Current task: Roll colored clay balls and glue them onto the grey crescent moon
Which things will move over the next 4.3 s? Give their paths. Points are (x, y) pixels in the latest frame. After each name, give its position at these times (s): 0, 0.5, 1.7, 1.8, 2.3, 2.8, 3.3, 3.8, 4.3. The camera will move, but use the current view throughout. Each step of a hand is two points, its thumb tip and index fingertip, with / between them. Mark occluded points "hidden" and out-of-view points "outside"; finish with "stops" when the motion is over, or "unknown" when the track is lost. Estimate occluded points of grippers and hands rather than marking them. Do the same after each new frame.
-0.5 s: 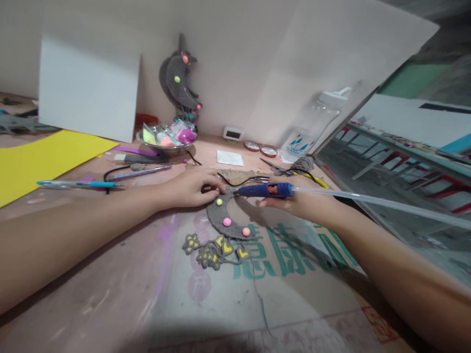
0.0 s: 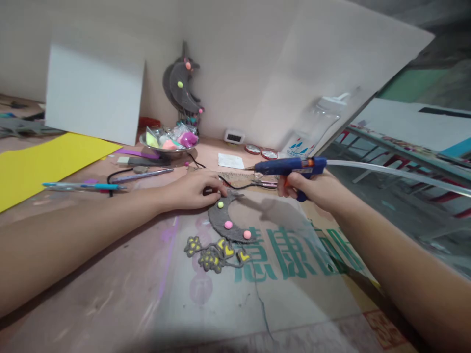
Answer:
blue hot glue gun: (293, 167) hidden (247, 152) stops
purple clay ball: hidden hidden hidden (227, 173) (256, 199) (274, 208) hidden hidden hidden
left hand: (218, 195)/(226, 197) (217, 189)/(224, 192) (208, 168)/(208, 169) (221, 174)/(221, 174) (240, 189)/(242, 183) (216, 182)/(220, 182) stops

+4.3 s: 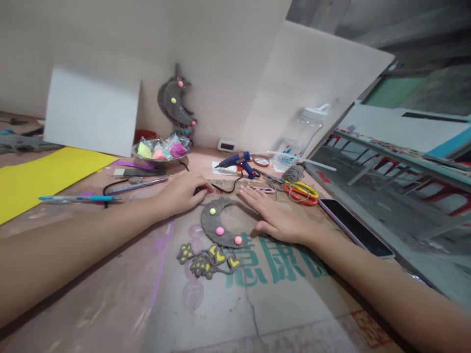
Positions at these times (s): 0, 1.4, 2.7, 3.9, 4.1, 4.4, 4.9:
right hand: (251, 227)/(239, 192) (246, 222)/(233, 191) (250, 228)/(235, 198) (241, 238)/(225, 204) (243, 221)/(230, 192) (265, 201)/(247, 183) (291, 232)/(277, 216)

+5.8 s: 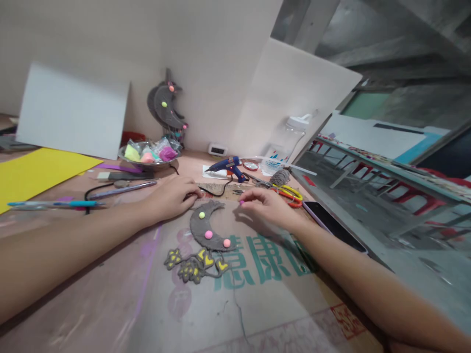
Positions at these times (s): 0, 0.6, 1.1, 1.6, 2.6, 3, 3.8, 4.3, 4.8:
purple clay ball: (241, 202) (221, 193) (213, 202) stops
left hand: (195, 197)/(201, 199) (198, 200)/(208, 203) (198, 205)/(208, 209) (199, 205)/(208, 209) (203, 204)/(218, 199) (202, 204)/(217, 201) (201, 204)/(210, 202) (201, 204)/(207, 207) (202, 205)/(218, 202)
right hand: (242, 204)/(240, 203) (222, 195)/(218, 192) (216, 203)/(211, 201) (218, 199)/(211, 196) (222, 196)/(219, 201) (222, 196)/(219, 201) (220, 199)/(214, 199) (222, 198)/(218, 198) (222, 197)/(218, 197)

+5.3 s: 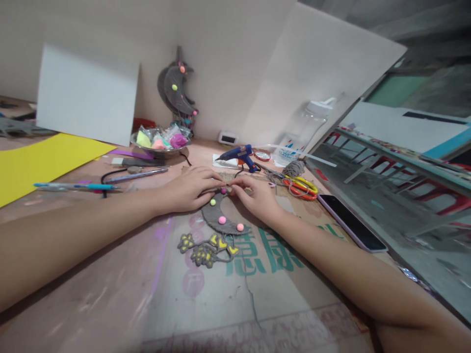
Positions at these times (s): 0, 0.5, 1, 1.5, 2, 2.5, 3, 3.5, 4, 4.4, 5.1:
left hand: (212, 193)/(228, 190) (212, 193)/(225, 186) (212, 193)/(224, 188) (213, 193)/(227, 185) (216, 192)/(230, 184) (219, 193)/(226, 189) (220, 194)/(224, 191) (221, 193)/(224, 190) (221, 193)/(223, 190) (221, 195)/(224, 191) (210, 193)/(217, 197)
right hand: (234, 186)/(229, 186) (225, 192)/(220, 186) (225, 191)/(220, 190) (231, 184)/(224, 184) (230, 188)/(234, 192) (231, 187)/(235, 192) (229, 187)/(233, 192) (229, 187)/(233, 192) (230, 187)/(233, 193) (229, 187)/(232, 193) (233, 184)/(230, 185)

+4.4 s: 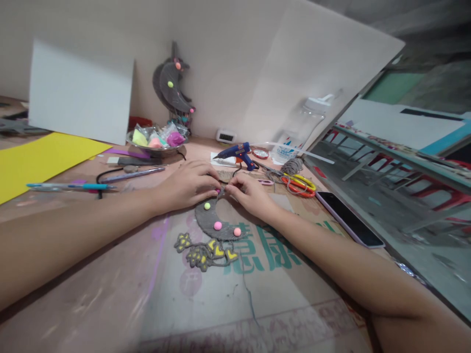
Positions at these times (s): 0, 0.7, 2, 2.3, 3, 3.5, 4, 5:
left hand: (218, 193)/(222, 189) (207, 191)/(214, 195) (207, 192)/(216, 195) (205, 192)/(215, 195) (205, 191)/(215, 195) stops
right hand: (227, 185)/(230, 191) (230, 183)/(228, 183) (229, 186)/(221, 191) (230, 185)/(222, 187) (232, 184)/(224, 184) (234, 189)/(225, 190) (235, 195)/(228, 198) (219, 192)/(213, 188)

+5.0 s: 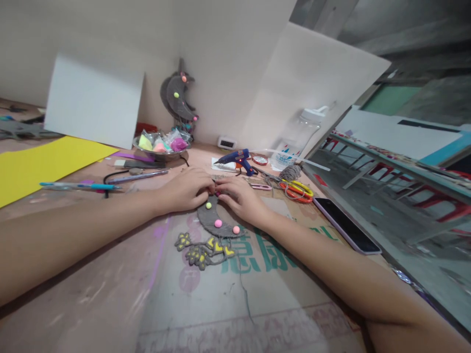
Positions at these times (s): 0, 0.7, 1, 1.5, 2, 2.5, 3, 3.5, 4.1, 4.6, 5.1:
grey crescent moon with dangling paws and hearts: (210, 220) (210, 220) (210, 220) (209, 222) (209, 223) (210, 216) (210, 216) (210, 216) (210, 216) (210, 214) (210, 210)
purple clay ball: (217, 193) (218, 193) (219, 193) (220, 192) (220, 192) (220, 186) (220, 186) (220, 186) (220, 186) (220, 186) (218, 178)
left hand: (206, 192)/(213, 195) (206, 192)/(212, 195) (205, 190)/(215, 192) (216, 194)/(220, 191) (217, 194)/(222, 189) (214, 193)/(221, 180) (214, 193)/(221, 180) (214, 193)/(220, 181) (213, 193)/(220, 181) (215, 190)/(220, 180) (215, 185)/(220, 175)
right hand: (219, 195)/(213, 191) (220, 195)/(216, 192) (229, 188)/(225, 183) (226, 194)/(222, 187) (230, 192)/(225, 189) (234, 181)/(232, 178) (233, 207)/(233, 209) (243, 179)/(248, 184) (363, 119)/(379, 111) (281, 186)/(279, 180) (255, 215)/(255, 221)

